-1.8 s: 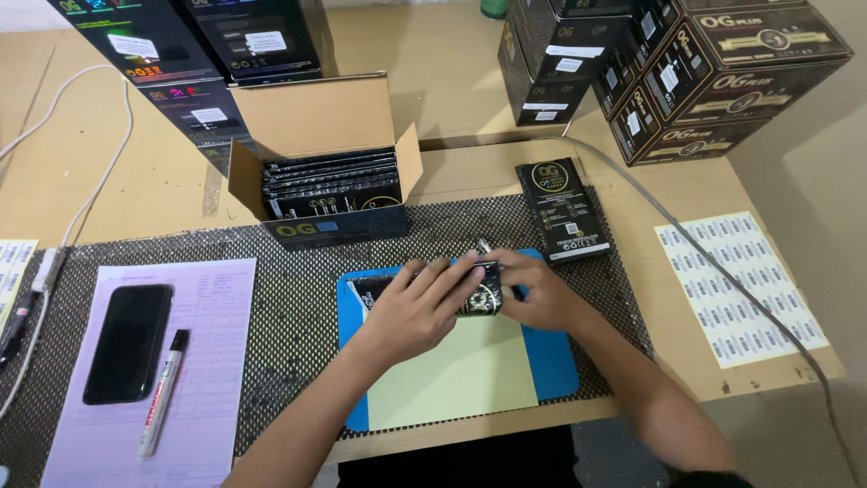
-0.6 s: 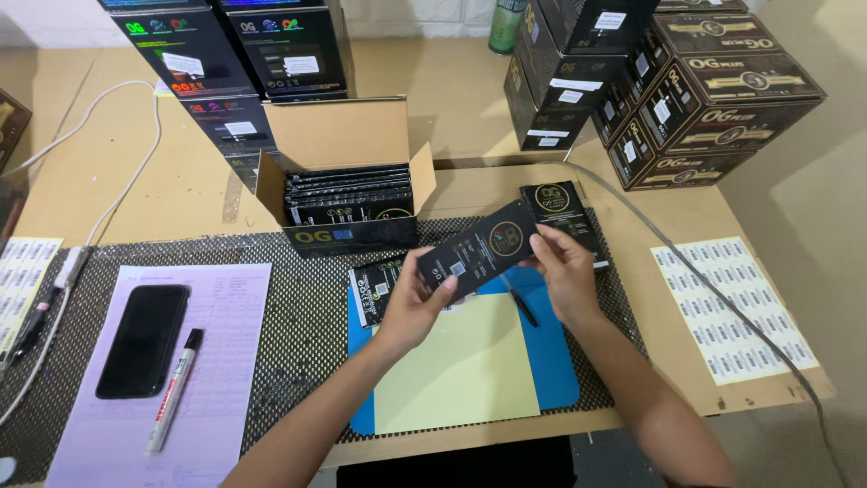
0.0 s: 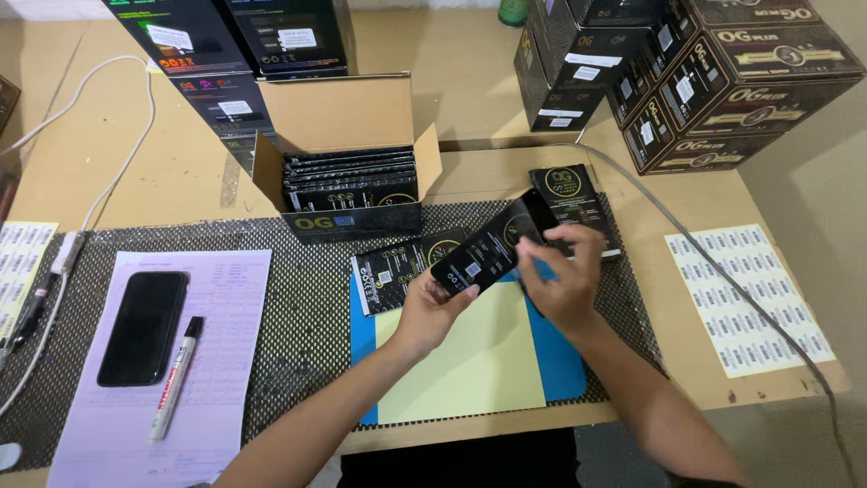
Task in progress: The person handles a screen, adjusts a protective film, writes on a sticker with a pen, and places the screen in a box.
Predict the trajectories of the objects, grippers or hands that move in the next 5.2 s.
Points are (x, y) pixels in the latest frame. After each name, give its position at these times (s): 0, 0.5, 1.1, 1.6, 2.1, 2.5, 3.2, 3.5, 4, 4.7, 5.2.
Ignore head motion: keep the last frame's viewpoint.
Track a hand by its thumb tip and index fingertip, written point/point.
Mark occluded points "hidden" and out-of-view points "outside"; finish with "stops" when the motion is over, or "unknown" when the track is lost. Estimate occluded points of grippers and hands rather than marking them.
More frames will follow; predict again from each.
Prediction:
phone screen with printed film and orange flex cable: (494, 247) (436, 188) (454, 191) (449, 192) (449, 193) (462, 202) (487, 273) (490, 271) (494, 273) (480, 236) (468, 209)
left hand: (478, 286)/(468, 272) (426, 251)/(412, 243) (428, 250)/(415, 223) (428, 255)/(408, 222) (435, 258)/(408, 217) (448, 266)/(435, 242) (449, 274)/(460, 263) (444, 256)/(461, 259) (447, 259)/(463, 259) (455, 277)/(450, 232) (437, 270)/(424, 223)
right hand: (525, 242)/(526, 249) (517, 281)/(514, 278) (540, 266)/(541, 263) (515, 292)/(517, 290) (542, 268)/(543, 263) (557, 245)/(559, 248) (554, 234)/(554, 248) (557, 233)/(554, 243) (564, 229)/(561, 237) (562, 241)/(565, 249) (570, 248)/(568, 251)

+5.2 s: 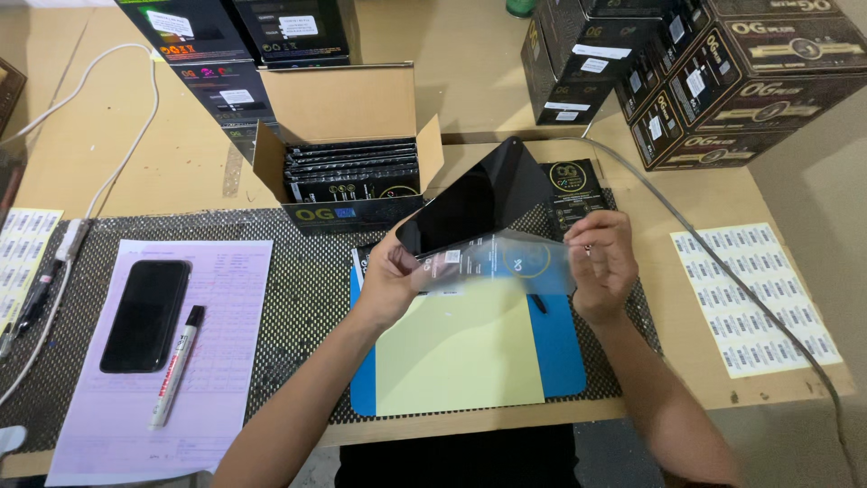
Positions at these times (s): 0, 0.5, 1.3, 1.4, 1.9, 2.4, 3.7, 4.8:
phone screen with printed film and orange flex cable: (474, 203) (468, 202) (479, 233) (495, 244) (495, 266) (502, 255) (487, 233) (504, 263)
left hand: (443, 264)/(429, 217) (437, 266)/(429, 227) (453, 264)/(452, 236) (459, 270)/(459, 252) (449, 255)/(465, 254) (446, 249)/(464, 256) (445, 251)/(470, 256) (433, 246)/(451, 265)
right hand: (578, 244)/(575, 247) (571, 256)/(566, 262) (574, 241)/(577, 250) (576, 236)/(580, 247) (568, 230)/(567, 241) (569, 229)/(568, 240) (478, 297)/(465, 260) (543, 249)/(542, 231)

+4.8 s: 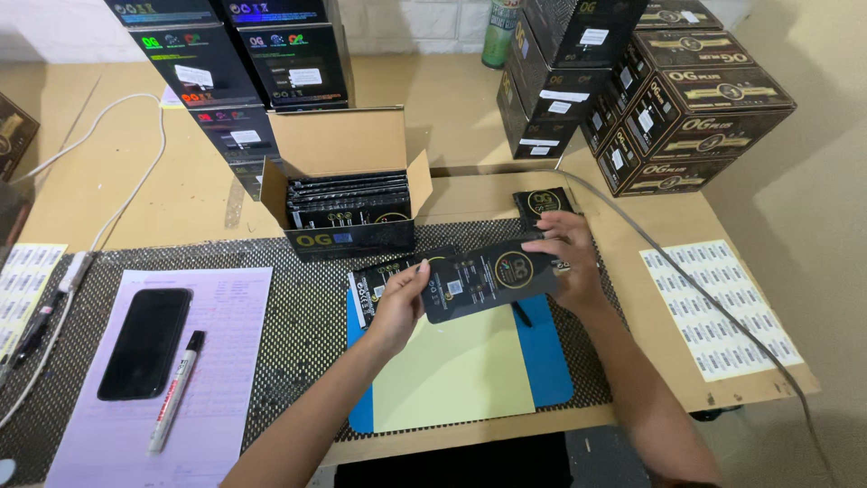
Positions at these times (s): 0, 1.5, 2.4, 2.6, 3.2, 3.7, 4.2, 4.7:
phone screen with printed film and orange flex cable: (490, 278) (428, 242) (433, 246) (433, 244) (432, 246) (432, 247) (443, 249) (478, 268)
small white barcode sticker: hidden hidden hidden hidden hidden (464, 334) (493, 275) (480, 289)
yellow sticker backing sheet: (451, 366) (452, 375) (453, 383) (452, 381) (454, 383) (460, 386) stops
left hand: (425, 265)/(442, 283) (423, 263)/(422, 249) (429, 269)/(427, 252) (430, 268)/(428, 250) (428, 267)/(426, 250) (430, 267)/(428, 252) (448, 279)/(442, 259) (488, 318)/(478, 285)
right hand: (524, 262)/(522, 247) (442, 326)/(449, 319) (440, 327)/(452, 307) (439, 327)/(449, 307) (446, 328)/(453, 312) (459, 343)/(463, 330) (493, 276)/(491, 266) (480, 291)/(485, 265)

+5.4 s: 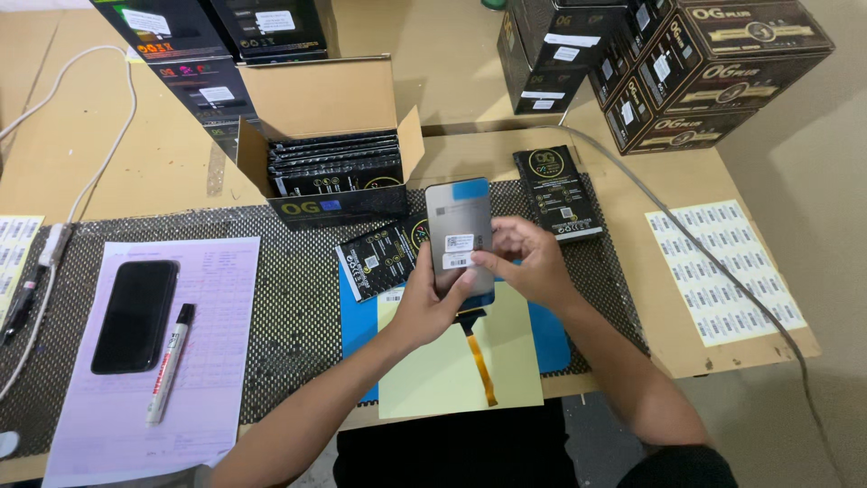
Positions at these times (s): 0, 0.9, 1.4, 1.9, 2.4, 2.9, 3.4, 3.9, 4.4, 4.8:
phone screen with printed film and orange flex cable: (461, 244) (435, 245) (448, 246) stops
black and clear pen: hidden (533, 227) (533, 267) (537, 266) (532, 264) (531, 264) (532, 264) (529, 267) (542, 235) (520, 276)
small white barcode sticker: (458, 260) (439, 250) (455, 257) (460, 263) (458, 262) (460, 261) (460, 263) (461, 262) (445, 254) (447, 256)
left hand: (481, 274)/(463, 248) (425, 247)/(423, 225) (453, 266)/(441, 231) (471, 282)/(442, 233) (469, 279)/(443, 233) (470, 276)/(449, 232) (468, 278)/(448, 235) (468, 280)/(446, 235) (446, 261)/(425, 223) (447, 263)/(426, 224)
right hand: (470, 256)/(486, 226) (513, 244)/(522, 240) (474, 259)/(491, 261) (482, 253)/(499, 265) (481, 251)/(498, 267) (484, 249)/(499, 266) (484, 248)/(496, 267) (482, 248)/(497, 269) (512, 230)/(529, 239) (492, 252)/(500, 229)

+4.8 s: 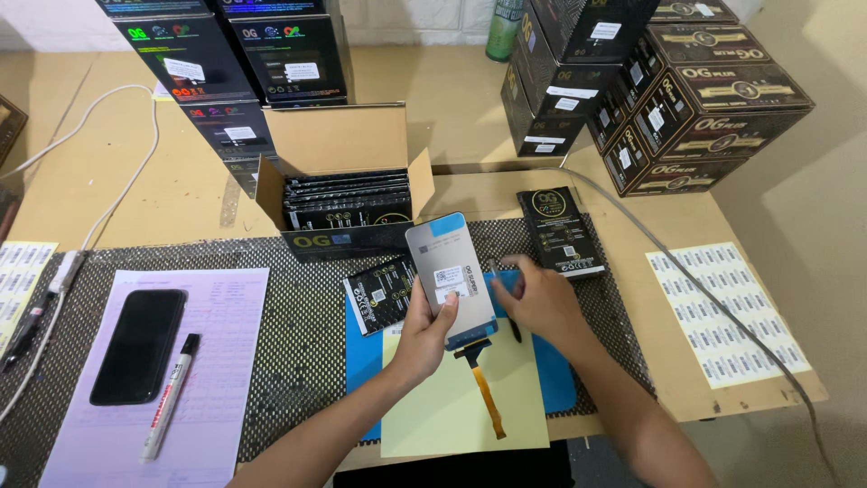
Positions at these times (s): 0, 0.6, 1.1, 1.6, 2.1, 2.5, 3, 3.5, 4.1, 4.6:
phone screen with printed film and orange flex cable: (451, 279) (480, 305) (506, 282) (549, 221) (548, 226) (516, 241) hidden hidden hidden hidden
black pouch with gold OG logo: (392, 290) (392, 290) (414, 289) (438, 280) (435, 283) (438, 282) (451, 280) (350, 222) (351, 220) (358, 216)
small white barcode sticker: (452, 290) (473, 316) (500, 288) (556, 216) (556, 223) hidden hidden hidden hidden hidden
left hand: (453, 297)/(433, 258) (460, 295)/(477, 276) (451, 317)/(418, 249) (469, 311)/(440, 239) (464, 308)/(446, 244) (468, 307)/(440, 241) (438, 275)/(438, 244) (327, 234)/(345, 220) (364, 224)/(360, 222) (367, 223)/(347, 200)
right hand: (496, 287)/(504, 265) (506, 284)/(507, 232) (540, 258)/(541, 219) (588, 233)/(618, 209) (592, 238)/(620, 211) (541, 252)/(559, 221) (499, 282)/(499, 254) (550, 237)/(554, 218) (556, 232)/(588, 222) (557, 237)/(577, 215)

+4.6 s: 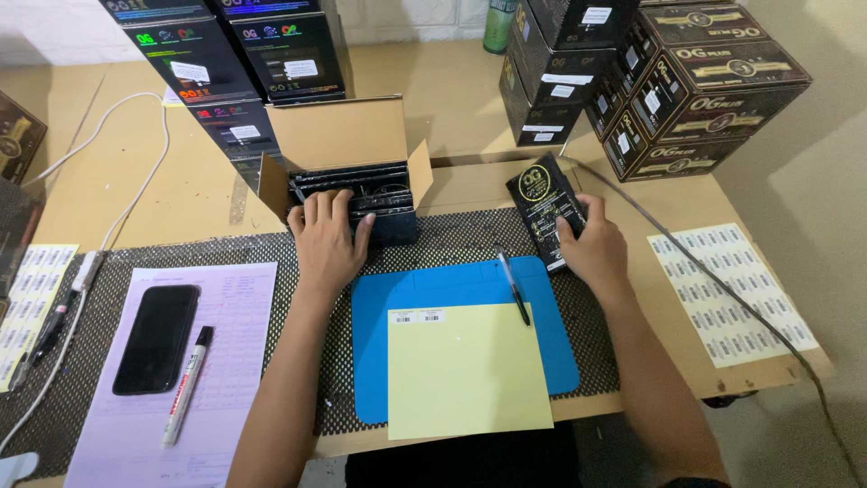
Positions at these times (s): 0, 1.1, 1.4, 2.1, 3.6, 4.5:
black pouch with gold OG logo: (551, 213) (459, 245) (451, 260) (421, 259) hidden hidden
phone screen with silver back and orange flex cable: hidden hidden hidden (542, 251) (497, 223) (492, 224)
left hand: (371, 215)/(351, 194) (470, 293)/(437, 231) (454, 307)/(464, 249) (460, 290)/(455, 249) (467, 299)/(489, 314) (491, 303)/(492, 299)
right hand: (558, 224)/(577, 202) (507, 296)/(518, 255) (497, 272)/(483, 265) (599, 216)/(578, 219) (513, 277)/(502, 265) (501, 283)/(494, 265)

